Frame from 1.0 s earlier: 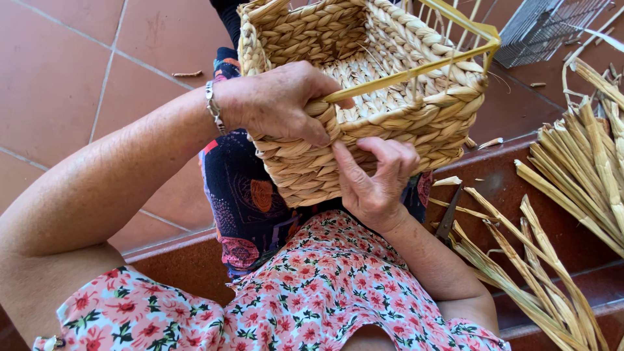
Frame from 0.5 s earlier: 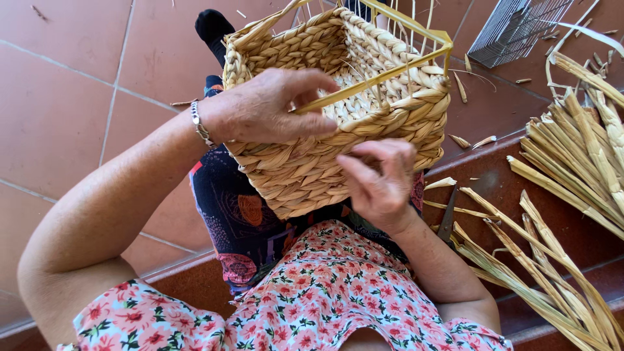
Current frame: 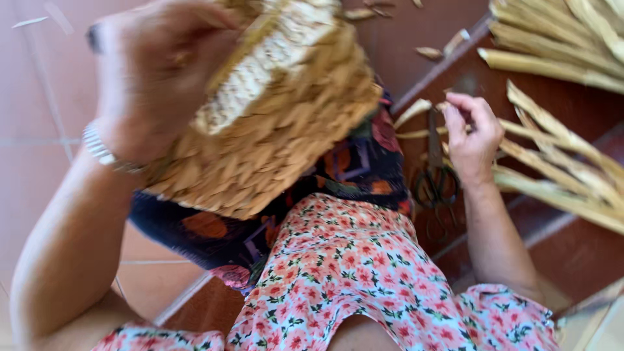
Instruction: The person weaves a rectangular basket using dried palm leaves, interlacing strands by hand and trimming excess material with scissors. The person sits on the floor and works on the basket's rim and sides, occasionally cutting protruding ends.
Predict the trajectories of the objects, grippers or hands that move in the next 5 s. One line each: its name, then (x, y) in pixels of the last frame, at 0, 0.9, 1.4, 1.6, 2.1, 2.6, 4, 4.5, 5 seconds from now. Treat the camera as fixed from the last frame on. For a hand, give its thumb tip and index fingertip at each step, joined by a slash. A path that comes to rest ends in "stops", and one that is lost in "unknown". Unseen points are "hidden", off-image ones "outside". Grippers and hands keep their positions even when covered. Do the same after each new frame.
woven rectangular basket: (268, 112) (268, 81) (266, 63) (265, 64) (263, 73) (268, 99) (255, 117) stops
large black-handled scissors: (434, 161) (447, 142) (401, 79) (358, 65) (325, 48) (480, 59) (487, 168) (420, 153) (438, 154)
thin dried leaf strand: (421, 134) (421, 134) (421, 134) (421, 134) (421, 134) (421, 134) (429, 138) (414, 120) (394, 118)
left hand: (229, 36)/(227, 30) outside outside outside outside (193, 28)/(191, 24) (402, 129)/(403, 127) (393, 140)/(390, 143) (389, 119)/(391, 119)
right hand: (448, 108)/(447, 104) (437, 159)/(457, 144) (404, 120)/(435, 49) (371, 100)/(398, 20) (341, 88)/(354, 5) (446, 81)/(494, 33) (468, 180)/(491, 172) (409, 176)/(431, 157) (386, 171)/(392, 152)

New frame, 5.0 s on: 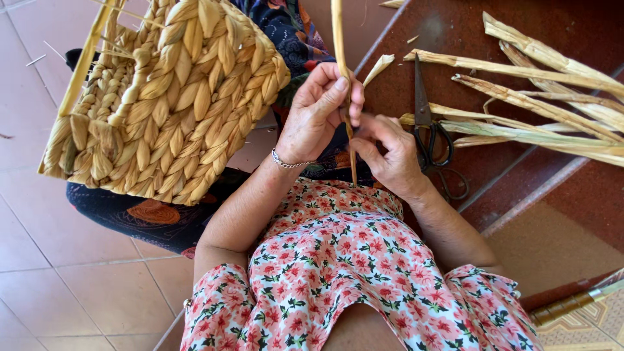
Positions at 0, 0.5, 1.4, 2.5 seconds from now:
woven rectangular basket: (166, 102) (166, 102) (167, 50) (169, 30)
thin dried leaf strand: (343, 78) (352, 87) outside outside
left hand: (341, 81)/(346, 80) (328, 58)/(333, 56) (164, 113)/(112, 112) (122, 84)/(62, 82)
right hand: (352, 142)/(358, 119) (407, 148)/(402, 138) outside outside

